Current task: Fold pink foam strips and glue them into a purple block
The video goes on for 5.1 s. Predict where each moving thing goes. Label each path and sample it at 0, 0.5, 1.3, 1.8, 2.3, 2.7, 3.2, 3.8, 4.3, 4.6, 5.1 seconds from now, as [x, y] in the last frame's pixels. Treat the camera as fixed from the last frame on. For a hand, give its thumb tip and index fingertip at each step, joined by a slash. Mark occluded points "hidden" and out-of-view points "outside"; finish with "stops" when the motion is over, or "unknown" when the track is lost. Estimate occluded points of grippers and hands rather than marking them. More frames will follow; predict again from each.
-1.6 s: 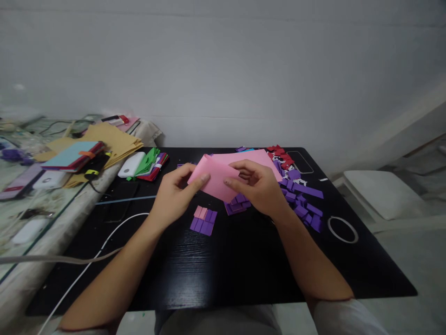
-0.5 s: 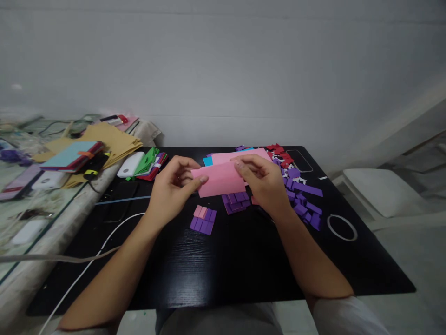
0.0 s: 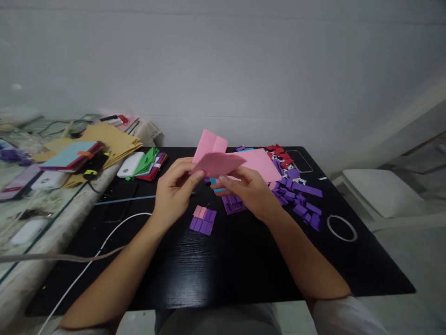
folded pink sheet: [216, 159] [214, 174] [219, 167] [215, 192] [215, 198] [216, 199] [218, 200] [217, 201] [213, 200] [212, 195] [205, 188]
left hand: [204, 171]/[205, 171] [212, 186]/[212, 172] [216, 183]/[198, 181] [206, 180]/[208, 169] [208, 185]/[214, 175] [208, 185]/[216, 180] [208, 186]/[215, 180] [211, 187]/[215, 182] [205, 180]/[205, 185] [204, 176]/[202, 180] [193, 172]/[193, 173]
right hand: [216, 178]/[213, 170] [221, 178]/[221, 168] [224, 170]/[231, 159] [213, 181]/[215, 178] [217, 179]/[216, 178] [216, 182]/[219, 179] [216, 185]/[219, 180] [218, 183]/[218, 182] [214, 185]/[214, 179] [219, 182]/[218, 180] [219, 186]/[225, 183]

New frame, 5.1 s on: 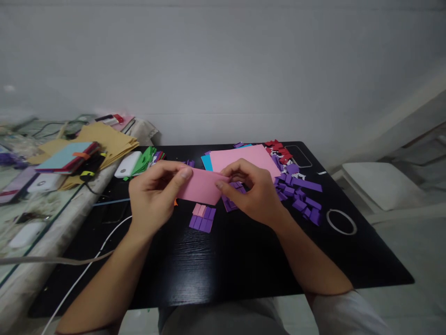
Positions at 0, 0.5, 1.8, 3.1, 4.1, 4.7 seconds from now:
folded pink sheet: [202, 186] [202, 185] [203, 184] [203, 182] [203, 181] [218, 166]
left hand: [190, 170]/[189, 171] [184, 168]/[184, 168] [185, 177]/[190, 174] [181, 166]/[180, 167] [182, 166]/[183, 169] [196, 174]/[194, 180]
right hand: [216, 183]/[222, 180] [223, 177]/[229, 166] [220, 181]/[230, 176] [225, 171]/[227, 170] [212, 182]/[217, 177] [222, 164]/[228, 155]

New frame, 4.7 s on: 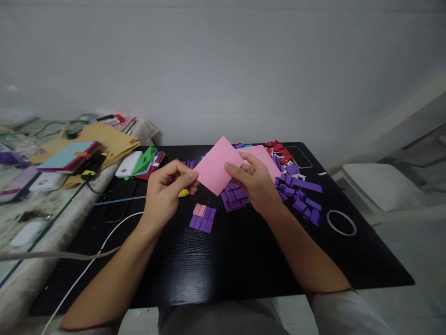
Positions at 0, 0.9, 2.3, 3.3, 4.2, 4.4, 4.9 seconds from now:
folded pink sheet: [219, 167] [215, 184] [218, 183] [216, 178] [219, 201] [209, 207] [207, 216]
left hand: [197, 174]/[195, 180] [205, 185]/[203, 169] [201, 182]/[195, 186] [195, 169]/[194, 170] [210, 186]/[209, 190] [210, 190]/[210, 194] [210, 195]/[209, 201]
right hand: [223, 164]/[228, 156] [220, 180]/[233, 165] [229, 170]/[232, 166] [232, 164]/[237, 161] [216, 182]/[218, 182] [213, 190]/[215, 190] [222, 196]/[221, 197]

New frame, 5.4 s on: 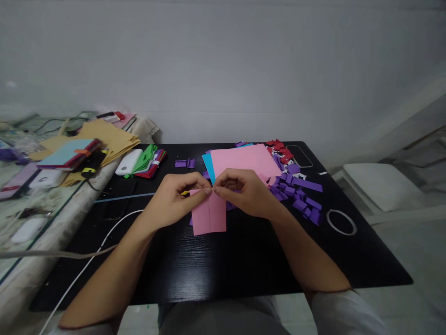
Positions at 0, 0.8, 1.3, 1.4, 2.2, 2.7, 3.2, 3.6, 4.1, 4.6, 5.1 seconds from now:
folded pink sheet: [209, 211] [216, 209] [215, 193] [215, 189] [225, 178] [233, 155] [233, 156] [242, 151] [239, 154] [217, 172] [207, 191]
purple and pink tiled block: [202, 217] [202, 217] [202, 217] [202, 217] [202, 217] [210, 222] [206, 233] [178, 222] [185, 198] [195, 167] [196, 170]
left hand: [210, 189]/[209, 195] [204, 187]/[203, 192] [201, 174]/[199, 180] [199, 170]/[199, 175] [206, 183]/[198, 187] [209, 226]/[208, 206] [206, 240]/[201, 233] [181, 215]/[178, 214] [187, 194]/[181, 196] [202, 161]/[188, 151] [206, 165]/[197, 156]
right hand: [213, 191]/[214, 191] [218, 188]/[219, 187] [225, 189]/[222, 180] [227, 194]/[221, 182] [241, 164]/[228, 157] [240, 159]/[239, 153] [238, 163]/[237, 151] [247, 158]/[246, 146] [243, 161]/[240, 150] [222, 183]/[215, 163] [209, 190]/[215, 149]

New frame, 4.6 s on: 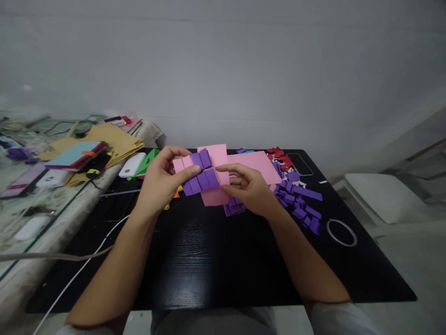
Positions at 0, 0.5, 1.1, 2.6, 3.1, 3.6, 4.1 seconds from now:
folded pink sheet: [217, 177] [207, 196] [211, 190] [212, 192] [213, 197] [214, 199] [214, 201]
purple and pink tiled block: [196, 173] [195, 175] [207, 168] [228, 166] [223, 170] [225, 174] [221, 176]
left hand: [203, 167]/[190, 156] [207, 170]/[198, 161] [205, 169]/[191, 153] [208, 181]/[206, 159] [208, 181]/[206, 168] [209, 182]/[205, 170] [208, 183]/[208, 172]
right hand: [221, 188]/[216, 169] [208, 195]/[216, 155] [209, 192]/[216, 160] [222, 174]/[228, 169] [222, 176]/[224, 168] [221, 178]/[225, 170] [221, 180]/[223, 171]

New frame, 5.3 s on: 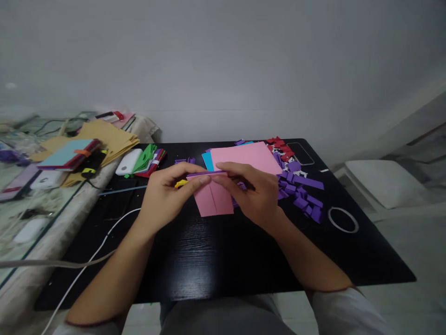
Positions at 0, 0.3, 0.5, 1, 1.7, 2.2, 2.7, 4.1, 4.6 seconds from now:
folded pink sheet: [213, 195] [211, 197] [201, 196] [202, 194] [211, 218] stops
purple and pink tiled block: [206, 173] [210, 180] [212, 184] [217, 193] [211, 225] [211, 226] [210, 226] stops
left hand: [210, 179]/[209, 173] [208, 173]/[203, 175] [211, 170]/[207, 176] [221, 181]/[217, 187] [205, 223]/[205, 213] [204, 226]/[204, 218] [205, 227]/[203, 218] [205, 231]/[199, 213] [201, 228]/[203, 221]
right hand: [217, 178]/[214, 166] [221, 175]/[218, 156] [228, 178]/[219, 155] [220, 188]/[216, 185] [213, 225]/[217, 221] [214, 229]/[217, 219] [215, 227]/[225, 218] [215, 224]/[212, 222] [217, 224]/[211, 223]

